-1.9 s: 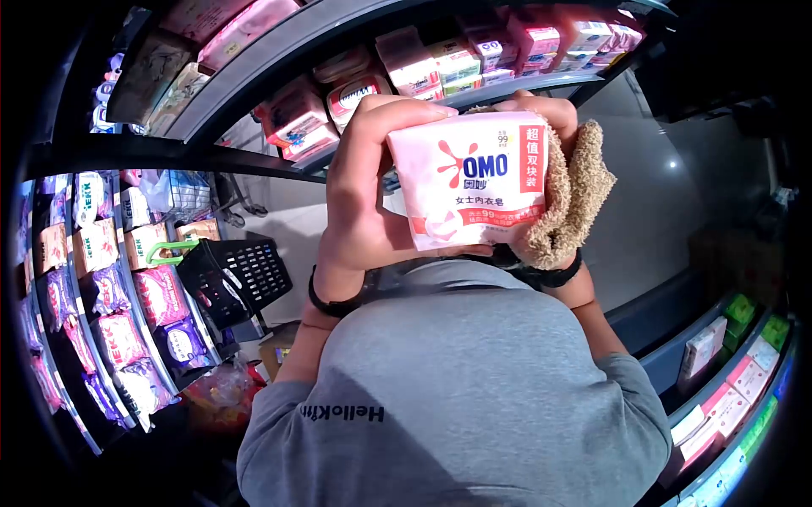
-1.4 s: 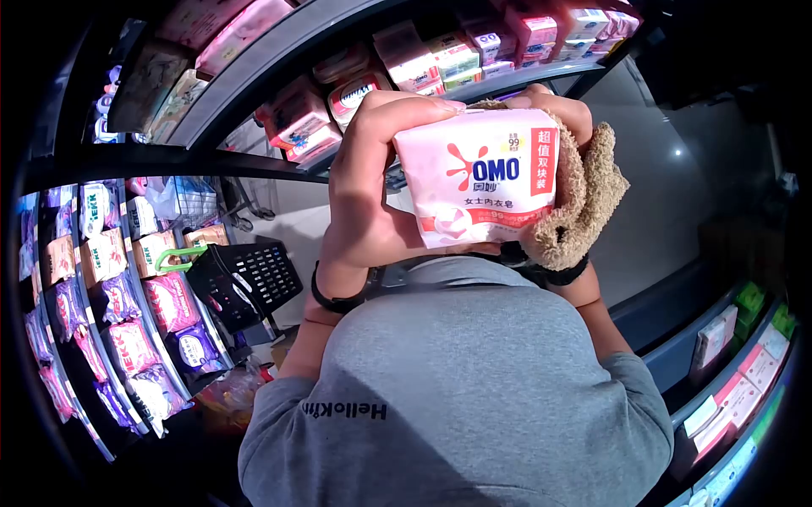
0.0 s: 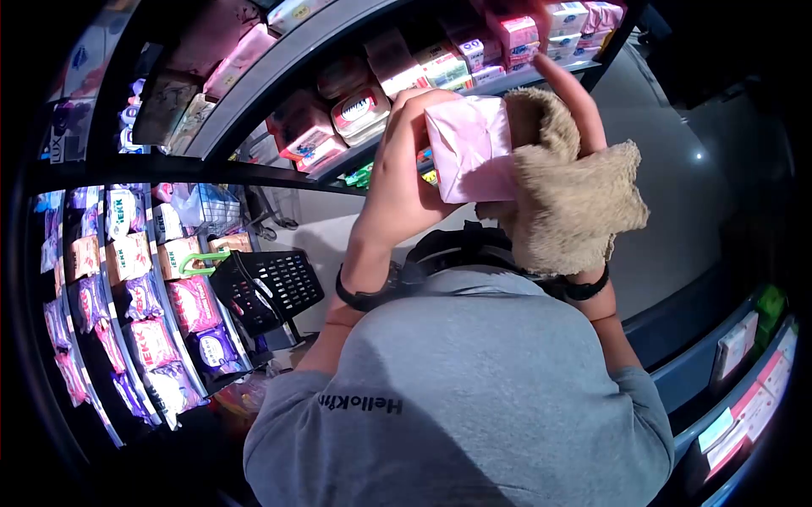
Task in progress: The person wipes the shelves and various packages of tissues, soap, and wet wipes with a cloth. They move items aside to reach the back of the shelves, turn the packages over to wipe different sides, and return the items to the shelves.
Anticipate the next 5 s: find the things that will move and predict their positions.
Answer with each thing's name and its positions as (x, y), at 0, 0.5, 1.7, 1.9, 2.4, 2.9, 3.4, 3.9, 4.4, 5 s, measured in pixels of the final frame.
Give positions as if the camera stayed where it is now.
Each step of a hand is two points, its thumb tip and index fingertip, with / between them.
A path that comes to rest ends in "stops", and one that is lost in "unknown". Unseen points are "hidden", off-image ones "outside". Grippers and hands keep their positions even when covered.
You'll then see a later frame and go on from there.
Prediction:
pink OMO soap pack: (472, 150) (518, 130) (619, 184) (570, 175) (420, 149) (283, 192) (277, 208) (280, 198) (249, 203) (226, 216)
tan cleaning cloth: (571, 193) (603, 150) (677, 178) (636, 158) (482, 100) (327, 157) (325, 202) (315, 200) hidden hidden
left hand: (484, 177)/(459, 94) (553, 180)/(493, 78) (616, 201)/(609, 114) (574, 205)/(532, 111) (437, 173)/(365, 117) (285, 238)/(247, 153) (263, 211)/(249, 169) (277, 222)/(252, 163) (265, 228)/(230, 170) (252, 242)/(200, 189)
right hand: (491, 162)/(534, 56) (536, 151)/(540, 84) (616, 146)/(622, 108) (557, 185)/(559, 106) (420, 117)/(425, 78) (289, 166)/(310, 120) (291, 186)/(318, 127) (288, 199)/(328, 130) unknown

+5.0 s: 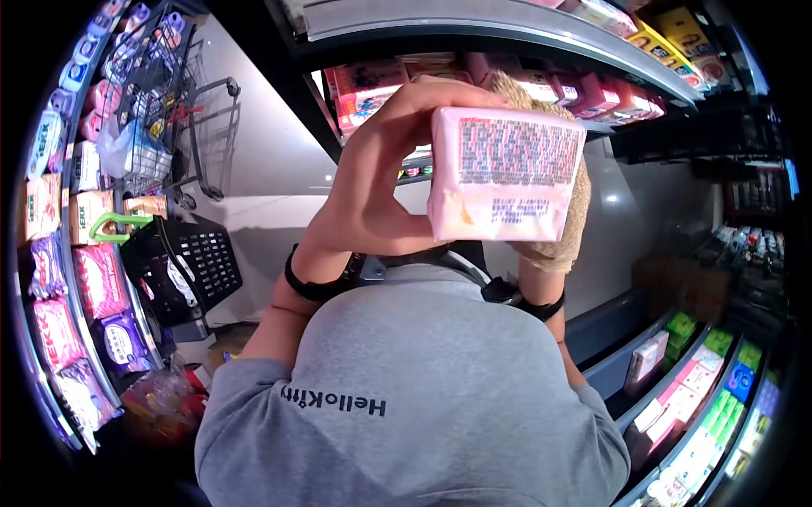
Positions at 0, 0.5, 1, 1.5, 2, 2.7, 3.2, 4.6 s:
pink OMO soap pack: (505, 172) (559, 196) (574, 208) (599, 234) (609, 239) (627, 275) (643, 281) (640, 324)
left hand: (485, 225)/(492, 96) (531, 227)/(558, 135) (547, 238)/(578, 154) (567, 252)/(614, 185) (585, 262)/(617, 192) (607, 294)/(641, 239) (618, 307)/(660, 233) (622, 319)/(664, 307)

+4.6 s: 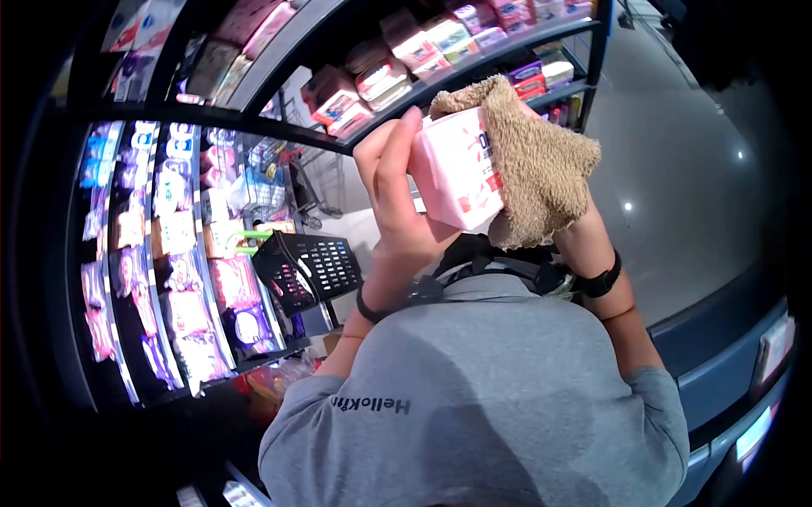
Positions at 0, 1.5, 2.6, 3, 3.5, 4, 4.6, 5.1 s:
pink OMO soap pack: (459, 169) hidden (708, 238) (381, 334) (329, 232) (335, 36) (361, 36) (348, 32)
tan cleaning cloth: (535, 165) (684, 207) (698, 207) (544, 265) (473, 213) (496, 52) (485, 97) (528, 144)
left hand: (492, 185)/(403, 114) (633, 214)/(623, 111) (635, 217)/(615, 154) (491, 276)/(445, 237) (422, 227)/(375, 187) (396, 69)/(363, 38) (401, 29)/(393, 25) (403, 72)/(368, 59)
right hand: (524, 152)/(498, 91) (675, 214)/(664, 161) (654, 213)/(642, 156) (501, 293)/(478, 246) (432, 221)/(414, 198) (467, 57)/(457, 33) (456, 94)/(454, 83) (495, 139)/(483, 125)

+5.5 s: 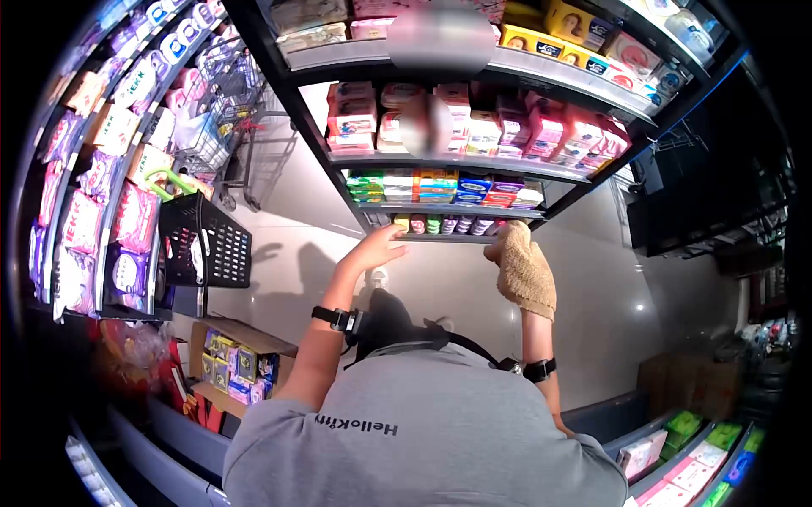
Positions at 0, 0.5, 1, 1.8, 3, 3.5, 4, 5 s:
tan cleaning cloth: (523, 269) (517, 264) (556, 250) (588, 176) (459, 193) (491, 220) (503, 223) (623, 357)
blue and white floral tissue pack: (468, 7) (468, 7) (468, 7) (536, 76) (463, 107) (471, 136) (458, 136) (598, 338)
left hand: (411, 245)/(410, 223) (416, 244)/(419, 226) (452, 91)/(464, 70) (515, 88)/(533, 36) (446, 90)/(438, 53) (452, 137)/(497, 91) (451, 171)/(464, 72) (605, 380)/(647, 286)
right hand: (506, 255)/(498, 245) (499, 252)/(503, 240) (575, 242)/(569, 221) (581, 170)/(597, 139) (429, 167)/(476, 115) (505, 170)/(511, 144) (470, 197)/(507, 159) (628, 358)/(643, 307)

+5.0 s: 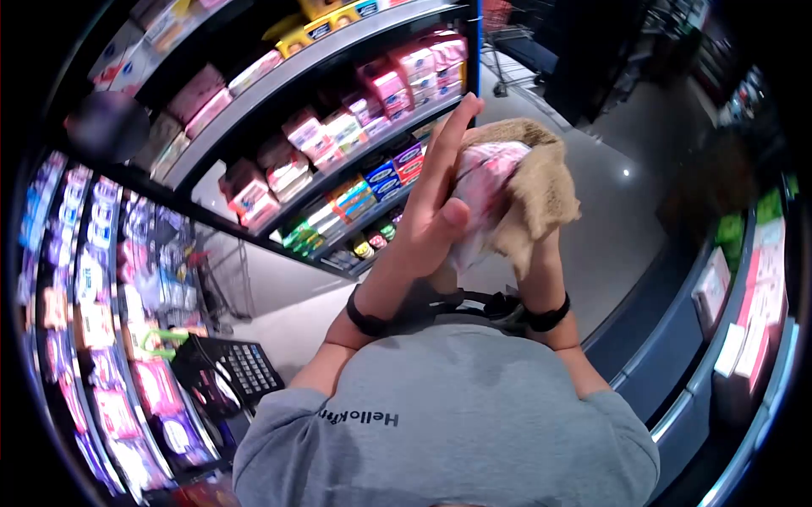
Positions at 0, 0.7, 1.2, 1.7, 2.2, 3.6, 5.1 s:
tan cleaning cloth: (538, 188) (604, 169) (571, 136) (560, 131) (561, 161) (545, 205) (538, 201)
blue and white floral tissue pack: (485, 190) (587, 123) (524, 131) (529, 142) (489, 137) (496, 154) (503, 180)
left hand: (469, 211)/(470, 103) (587, 177)/(546, 74) (560, 179)/(523, 77) (547, 191)/(520, 101) (468, 133)/(465, 94) (517, 168)/(473, 84) (547, 229)/(489, 109)
right hand: (537, 182)/(515, 130) (605, 168)/(606, 141) (561, 121)/(556, 105) (545, 129)/(548, 107) (522, 175)/(531, 118) (498, 210)/(494, 136) (516, 206)/(504, 162)

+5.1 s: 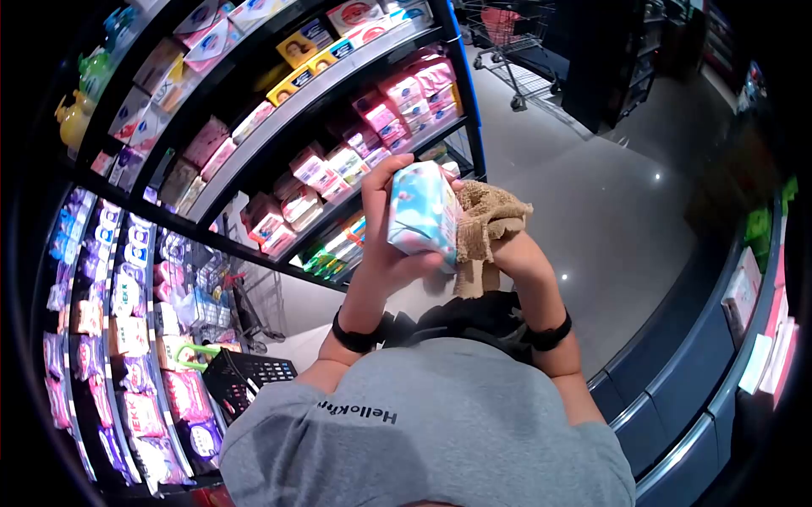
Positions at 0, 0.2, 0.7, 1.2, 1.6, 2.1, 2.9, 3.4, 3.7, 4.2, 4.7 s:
tan cleaning cloth: (486, 226) (479, 231) (555, 228) (576, 202) (579, 180) (555, 177) (589, 188) (543, 172) (594, 170) (547, 160) (519, 174)
blue and white floral tissue pack: (422, 213) (418, 208) (529, 194) (548, 165) (542, 167) (535, 165) (552, 143) (484, 151) (296, 95) (241, 106) (237, 98)
left hand: (440, 261)/(403, 146) (452, 268)/(389, 144) (550, 249)/(526, 133) (536, 199)/(541, 123) (543, 186)/(548, 136) (528, 190)/(529, 149) (545, 185)/(543, 120) (480, 180)/(476, 143) (299, 119)/(284, 102) (234, 115)/(223, 115) (322, 87)/(323, 64)
right hand: (458, 234)/(451, 190) (458, 217)/(447, 185) (525, 227)/(528, 187) (543, 207)/(543, 159) (563, 172)/(557, 163) (550, 176)/(538, 164) (581, 169)/(579, 155) (540, 149)/(532, 140) (642, 147)/(607, 133) (590, 130)/(554, 126) (543, 135)/(509, 139)

